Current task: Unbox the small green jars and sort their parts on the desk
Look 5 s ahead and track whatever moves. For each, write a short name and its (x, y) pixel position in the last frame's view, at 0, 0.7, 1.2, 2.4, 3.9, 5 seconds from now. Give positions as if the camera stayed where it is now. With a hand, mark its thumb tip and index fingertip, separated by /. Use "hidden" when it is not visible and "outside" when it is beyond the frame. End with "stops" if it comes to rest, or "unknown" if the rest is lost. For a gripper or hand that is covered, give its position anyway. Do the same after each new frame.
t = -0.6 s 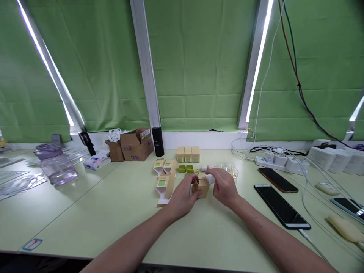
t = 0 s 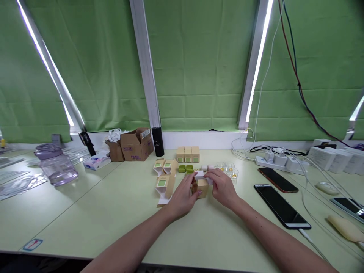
small tan carton with green label: (202, 185) (200, 186) (199, 184) (193, 171) (192, 172) (201, 172)
green jar lid: hidden (200, 183) (201, 183) (213, 177) (209, 182) (209, 185)
clear jar base: hidden hidden hidden (209, 175) (208, 188) (209, 190)
left hand: (200, 191)/(198, 174) (199, 193)/(198, 174) (198, 193)/(199, 173) (189, 181)/(187, 163) (188, 173)/(191, 169) (198, 182)/(196, 171)
right hand: (216, 184)/(204, 179) (207, 187)/(206, 186) (206, 183)/(206, 184) (215, 168)/(217, 173) (204, 179)/(201, 175) (205, 175)/(205, 172)

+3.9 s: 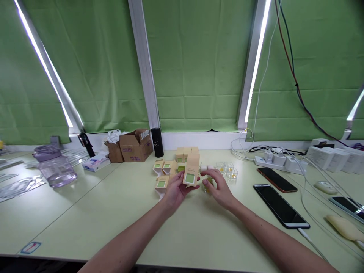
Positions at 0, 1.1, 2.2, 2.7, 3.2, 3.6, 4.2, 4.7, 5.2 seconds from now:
small tan carton with green label: (191, 173) (200, 172) (199, 176) (199, 175) (200, 175) (200, 176) (202, 177) (203, 179) (200, 173)
left hand: (187, 174)/(190, 170) (198, 183)/(195, 171) (198, 186)/(195, 173) (200, 185)/(195, 173) (194, 180)/(195, 171) (201, 187)/(194, 171) (197, 180)/(197, 176) (197, 180)/(194, 187) (193, 178)/(191, 180)
right hand: (203, 180)/(200, 175) (205, 175)/(204, 173) (203, 178)/(204, 174) (204, 176)/(204, 174) (206, 174)/(204, 172) (205, 176)/(204, 171) (206, 173)/(205, 171) (206, 174)/(206, 171) (214, 170)/(210, 172)

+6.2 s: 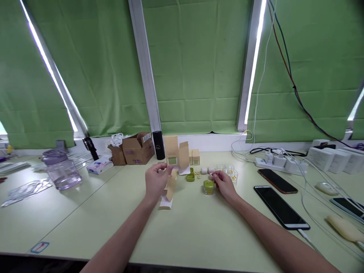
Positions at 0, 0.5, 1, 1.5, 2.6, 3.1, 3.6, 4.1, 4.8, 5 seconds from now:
small tan carton with green label: (176, 156) (143, 179) (150, 189) (151, 190) (152, 197) (151, 186) stops
green jar lid: (209, 184) (209, 184) (209, 184) (209, 184) (209, 184) (208, 184) (207, 176) (210, 175) (205, 175) (205, 176)
clear jar base: (209, 191) (209, 191) (209, 191) (209, 191) (209, 191) (208, 190) (211, 179) (213, 179) (209, 174) (208, 176)
left hand: (172, 166)/(170, 168) (138, 181)/(132, 188) (145, 190)/(139, 198) (149, 188)/(142, 197) (176, 182)/(178, 175) (200, 186)/(206, 179) (200, 180)/(202, 171) (202, 178)/(201, 173) (202, 175)/(200, 172) (201, 174)/(199, 173)
right hand: (213, 174)/(212, 176) (212, 174)/(211, 176) (212, 174)/(211, 177) (211, 174)/(211, 177) (211, 175)/(210, 177) (210, 192)/(208, 179) (214, 175)/(211, 170) (214, 172)/(213, 169) (204, 181)/(211, 167) (203, 183)/(210, 168)

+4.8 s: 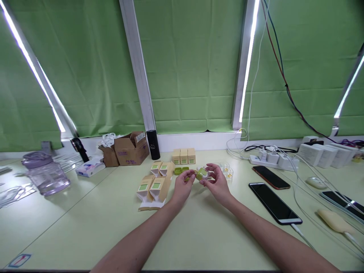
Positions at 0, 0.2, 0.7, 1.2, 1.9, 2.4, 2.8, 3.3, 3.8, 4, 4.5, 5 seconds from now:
green jar lid: (200, 174) (200, 176) (197, 178) (197, 179) (197, 179) (191, 174) (187, 173) (188, 174) (188, 174) (189, 174) (190, 175) (194, 178)
clear jar base: (204, 174) (204, 175) (202, 177) (202, 180) (201, 179) (201, 177) (204, 169) (222, 171) (223, 174) (223, 174) hidden hidden
left hand: (197, 174)/(195, 172) (197, 174)/(194, 173) (195, 173)/(193, 176) (194, 173)/(192, 178) (193, 176)/(192, 180) (188, 170)/(186, 175) (184, 167)/(183, 174) (186, 168)/(184, 174) (187, 169)/(185, 175) (188, 169)/(185, 176) (190, 174)/(187, 178) (194, 176)/(191, 180)
right hand: (199, 180)/(207, 166) (198, 183)/(205, 168) (199, 182)/(204, 170) (199, 188)/(201, 171) (199, 186)/(201, 171) (202, 184)/(204, 170) (207, 176)/(207, 176) (222, 170)/(220, 170) (223, 174)/(221, 175) (223, 174)/(221, 174) (209, 178)/(203, 171) (205, 183)/(196, 178)

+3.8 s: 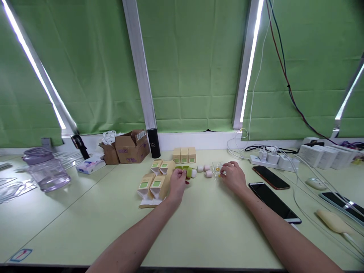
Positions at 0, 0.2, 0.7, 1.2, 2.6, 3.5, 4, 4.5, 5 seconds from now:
green jar lid: (189, 173) (189, 173) (190, 174) (194, 177) (205, 172) (206, 175) (204, 175) (197, 177) (197, 178)
white inner jar cup: (194, 173) (195, 174) (196, 175) (199, 178) (209, 172) (202, 176) (201, 177) stops
left hand: (188, 168)/(185, 174) (189, 168)/(186, 174) (190, 172)/(187, 176) (195, 175)/(191, 179) (195, 171)/(191, 172) (201, 176)/(199, 172) (201, 178)/(200, 171) stops
right hand: (223, 173)/(221, 174) (224, 174)/(221, 174) (209, 177)/(204, 170) (205, 181)/(197, 177) (208, 173)/(210, 170) (202, 180)/(203, 171) (203, 180)/(201, 172) (203, 181)/(198, 172) (204, 182)/(197, 174)

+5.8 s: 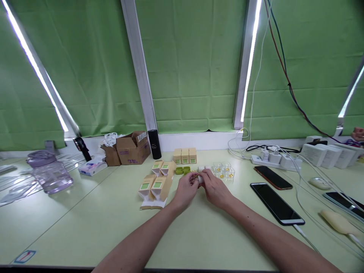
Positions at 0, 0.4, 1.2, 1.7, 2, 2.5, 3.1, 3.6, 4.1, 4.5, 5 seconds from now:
green jar lid: (198, 178) (198, 177) (193, 173) (192, 170) (192, 170) (191, 170) (191, 170) (190, 170) (191, 169) (193, 171) (201, 176)
white inner jar cup: (200, 179) (203, 177) (214, 167) (214, 167) (213, 168) (210, 169) (201, 171) (201, 173) (202, 175) (202, 175) hidden
left hand: (200, 179)/(202, 176) (202, 184)/(201, 172) (195, 175)/(192, 168) (193, 172)/(189, 165) (193, 172)/(189, 166) (193, 172)/(189, 166) (192, 171)/(188, 166) (192, 172)/(188, 166) (192, 172)/(188, 166) (197, 175)/(190, 168) (205, 181)/(196, 175)
right hand: (207, 184)/(197, 175) (205, 180)/(201, 174) (218, 165)/(214, 165) (216, 166)/(213, 165) (214, 168)/(213, 165) (208, 174)/(211, 163) (207, 175)/(200, 171) (206, 176)/(200, 169) (209, 175)/(202, 167) (203, 178)/(199, 168) (204, 182)/(203, 171)

